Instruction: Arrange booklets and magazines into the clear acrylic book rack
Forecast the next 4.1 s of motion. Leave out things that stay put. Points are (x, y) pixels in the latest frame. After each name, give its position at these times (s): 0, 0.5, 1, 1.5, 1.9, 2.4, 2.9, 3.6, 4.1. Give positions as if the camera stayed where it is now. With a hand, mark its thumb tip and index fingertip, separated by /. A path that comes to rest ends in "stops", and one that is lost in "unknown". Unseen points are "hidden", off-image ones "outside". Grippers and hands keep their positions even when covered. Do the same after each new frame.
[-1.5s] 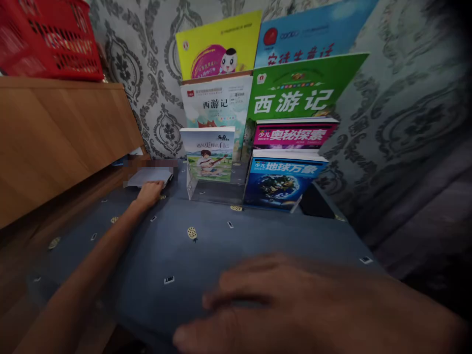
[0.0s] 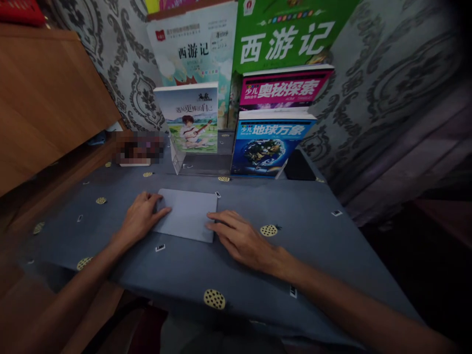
gray-blue notebook: (184, 214) (241, 234) (239, 235) (236, 234) (239, 249) (237, 290) (249, 227) (238, 233) (238, 233)
left hand: (167, 206)/(162, 198) (205, 216)/(207, 216) (209, 214)/(215, 211) (207, 216)/(210, 209) (236, 292)/(232, 247) (221, 305)/(242, 292) (207, 182)/(211, 201) (217, 206)/(219, 202) (216, 207)/(219, 200)
right hand: (219, 231)/(205, 230) (216, 238)/(206, 226) (257, 227)/(252, 206) (257, 227)/(253, 208) (260, 252)/(260, 227) outside/(273, 302) (259, 252)/(264, 271) (259, 221)/(268, 232) (240, 209)/(237, 195)

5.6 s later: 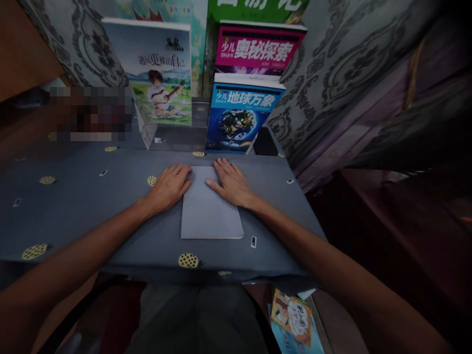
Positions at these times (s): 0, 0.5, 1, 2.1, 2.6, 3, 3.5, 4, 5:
gray-blue notebook: (209, 201) (208, 202) (208, 201) (199, 154) (192, 164) (194, 157) (167, 135) (158, 98) (160, 48)
left hand: (191, 180)/(193, 175) (189, 181)/(191, 175) (194, 176)/(195, 173) (173, 156)/(183, 146) unknown
right hand: (205, 181)/(213, 164) (214, 228)/(213, 203) (217, 226)/(215, 201) (217, 171)/(214, 176) (213, 173)/(207, 171) (218, 171)/(208, 162) (191, 139)/(186, 131) (184, 106)/(180, 101) (188, 73)/(181, 65)

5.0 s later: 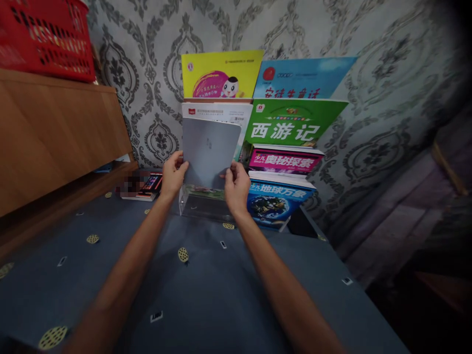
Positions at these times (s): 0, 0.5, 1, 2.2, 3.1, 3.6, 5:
gray-blue notebook: (209, 154) (207, 160) (208, 159) (205, 172) stops
left hand: (188, 164)/(190, 155) (187, 170)/(184, 167) unknown
right hand: (228, 170)/(223, 164) (227, 172)/(222, 170) (229, 168)/(224, 165) (227, 175)/(227, 157) (221, 179)/(227, 162) stops

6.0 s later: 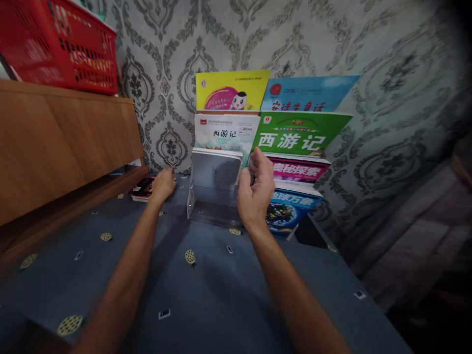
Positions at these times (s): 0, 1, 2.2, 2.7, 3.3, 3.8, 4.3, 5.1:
black book with red trim: (149, 186) (154, 189) (152, 237) (164, 245) (203, 270) (265, 305) (275, 310) (294, 320)
left hand: (171, 177)/(174, 174) (166, 198)/(164, 195) (161, 262)/(166, 252) (152, 239)/(148, 227) (184, 259)/(175, 248) (226, 279)/(222, 276) (237, 273)/(239, 275) (254, 283)/(253, 273)
right hand: (246, 170)/(252, 144) (198, 230)/(180, 227) (212, 293)/(197, 293) (220, 296)/(205, 293) (245, 292)/(230, 285) (254, 305)/(240, 291) (254, 301)/(240, 285) (269, 311)/(255, 293)

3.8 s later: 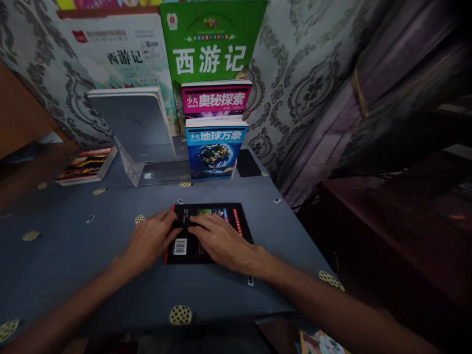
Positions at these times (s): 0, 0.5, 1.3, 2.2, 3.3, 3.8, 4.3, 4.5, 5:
black book with red trim: (207, 233) (214, 234) (228, 234) (229, 234) (235, 232) (234, 244) stops
left hand: (175, 227)/(173, 226) (185, 218)/(188, 219) (199, 220)/(201, 213) (188, 220)/(191, 202) (204, 257)/(213, 228) (204, 210)/(213, 207) (211, 226)/(214, 212) (212, 229)/(213, 211) (221, 276)/(226, 237)
right hand: (199, 236)/(187, 231) (198, 234)/(187, 226) (210, 236)/(201, 227) (196, 235)/(191, 218) (254, 223)/(248, 209) (264, 270)/(261, 262) (199, 225)/(199, 201) (211, 224)/(209, 202) (242, 219)/(236, 203)

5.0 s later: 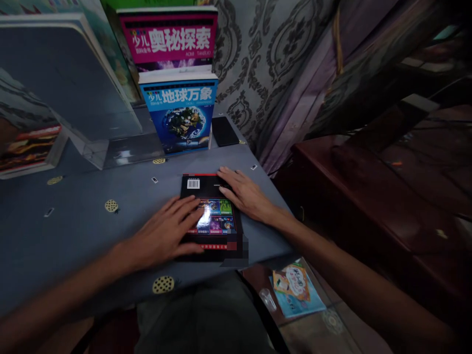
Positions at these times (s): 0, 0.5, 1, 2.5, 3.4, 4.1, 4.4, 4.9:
black book with red trim: (209, 212) (217, 209) (218, 199) (219, 203) (201, 191) stops
left hand: (200, 244)/(204, 209) (198, 246)/(210, 218) (186, 221)/(198, 199) (187, 219)/(197, 204) (199, 192)/(203, 184) (234, 192)/(223, 189) (233, 190)/(223, 189) (228, 188)/(221, 188)
right hand: (219, 189)/(213, 175) (235, 189)/(232, 175) (222, 179)/(218, 166) (223, 248)/(209, 219) (247, 168)/(233, 169) (268, 162)/(249, 164) (269, 162)/(249, 162) (274, 162)/(253, 163)

